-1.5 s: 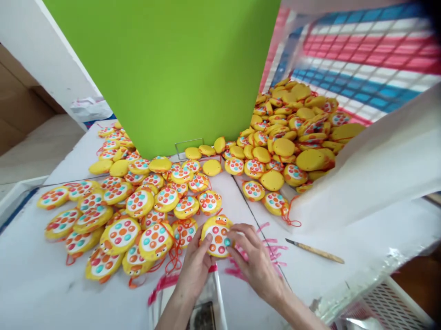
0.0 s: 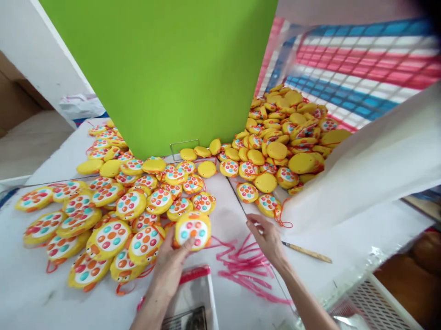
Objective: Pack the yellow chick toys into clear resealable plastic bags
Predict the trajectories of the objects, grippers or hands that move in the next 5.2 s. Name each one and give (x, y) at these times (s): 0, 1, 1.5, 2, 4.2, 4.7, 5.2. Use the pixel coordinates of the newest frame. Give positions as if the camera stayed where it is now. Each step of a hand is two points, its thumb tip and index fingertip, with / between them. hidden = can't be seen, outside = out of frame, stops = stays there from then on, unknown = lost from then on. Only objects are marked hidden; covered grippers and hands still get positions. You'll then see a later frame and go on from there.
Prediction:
yellow chick toy with coloured buttons: (193, 230) (144, 194) stops
yellow chick toy with coloured buttons: (269, 205) (217, 252) (211, 246) (213, 250) hidden hidden (84, 222)
yellow chick toy with coloured buttons: (247, 192) (247, 192) (247, 192) (247, 192) (247, 192) (247, 192) (231, 216)
left hand: (192, 234)/(183, 218) (213, 240)/(214, 234) (208, 243)/(203, 228) (220, 257)/(210, 237) unknown
right hand: (249, 220)/(246, 216) (228, 238)/(222, 225) (224, 244)/(217, 238) (220, 242)/(218, 239) (250, 223)/(254, 214) (248, 201)/(252, 190) (230, 229)/(230, 201)

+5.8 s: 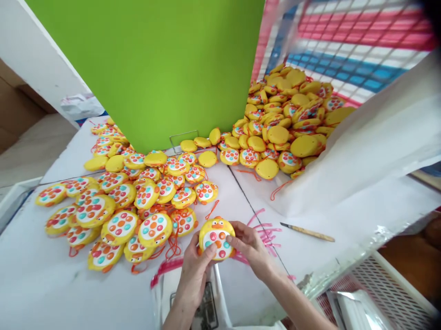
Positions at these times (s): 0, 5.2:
right hand: (227, 237)/(222, 228) (193, 142)/(195, 138)

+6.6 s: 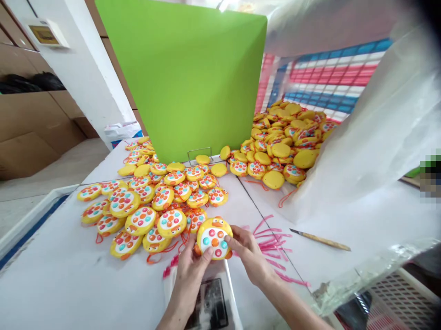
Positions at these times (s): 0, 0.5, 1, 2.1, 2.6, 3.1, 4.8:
yellow chick toy with coloured buttons: (218, 170) (218, 170) (218, 170) (218, 179) (220, 224) (212, 230) hidden
yellow chick toy with coloured buttons: (225, 153) (225, 153) (225, 153) (225, 153) (225, 153) (225, 153) (222, 178)
left hand: (214, 244)/(208, 230) (218, 252)/(209, 235) (203, 236)/(199, 230) unknown
right hand: (224, 235)/(219, 232) (224, 245)/(217, 235) (218, 245)/(212, 228) (224, 173)/(220, 174) (232, 216)/(222, 213) (230, 230)/(224, 224) unknown

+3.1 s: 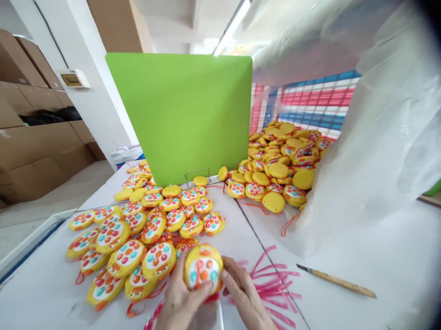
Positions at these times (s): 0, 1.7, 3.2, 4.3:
yellow chick toy with coloured buttons: (223, 173) (218, 203) (209, 314) (186, 329)
left hand: (208, 272)/(194, 246) (214, 193)/(211, 192) (205, 321)/(204, 293) outside/(178, 295)

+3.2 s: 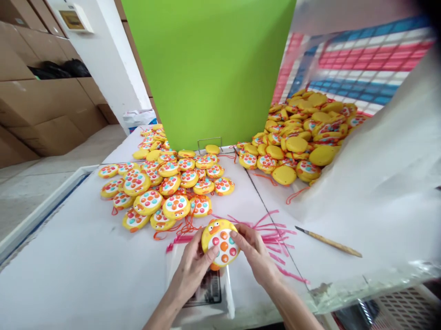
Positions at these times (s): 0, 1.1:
yellow chick toy with coloured buttons: (220, 243) (198, 250)
left hand: (218, 245)/(216, 231) (207, 257)/(194, 230)
right hand: (231, 231)/(226, 233) (206, 241)/(205, 240)

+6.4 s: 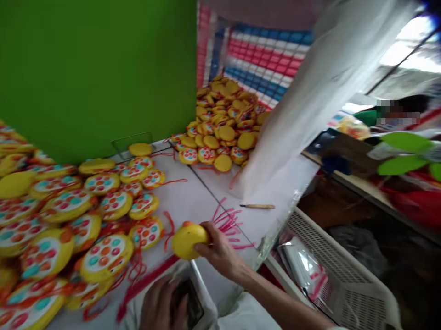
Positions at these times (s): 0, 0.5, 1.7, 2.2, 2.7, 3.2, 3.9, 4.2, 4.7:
yellow chick toy with coloured buttons: (190, 241) (192, 243) (164, 287) (157, 286) (165, 303) outside stops
clear plastic bag with pink strip: (178, 295) (178, 295) (178, 295) (169, 322) (167, 329) outside (167, 328) outside (167, 328)
left hand: (182, 294)/(177, 280) (184, 286)/(183, 268) (176, 295)/(180, 275) (167, 320)/(175, 308) (145, 295)/(151, 300) (144, 310)/(159, 298) (149, 312)/(157, 314) (153, 307)/(159, 295) (150, 310)/(158, 303)
right hand: (197, 249)/(195, 232) (199, 252)/(196, 237) (182, 273)/(173, 268) (177, 282)/(170, 267) (175, 283)/(168, 283) (156, 304)/(152, 307) (205, 231)/(203, 234) (160, 297)/(162, 296) (182, 258)/(179, 266)

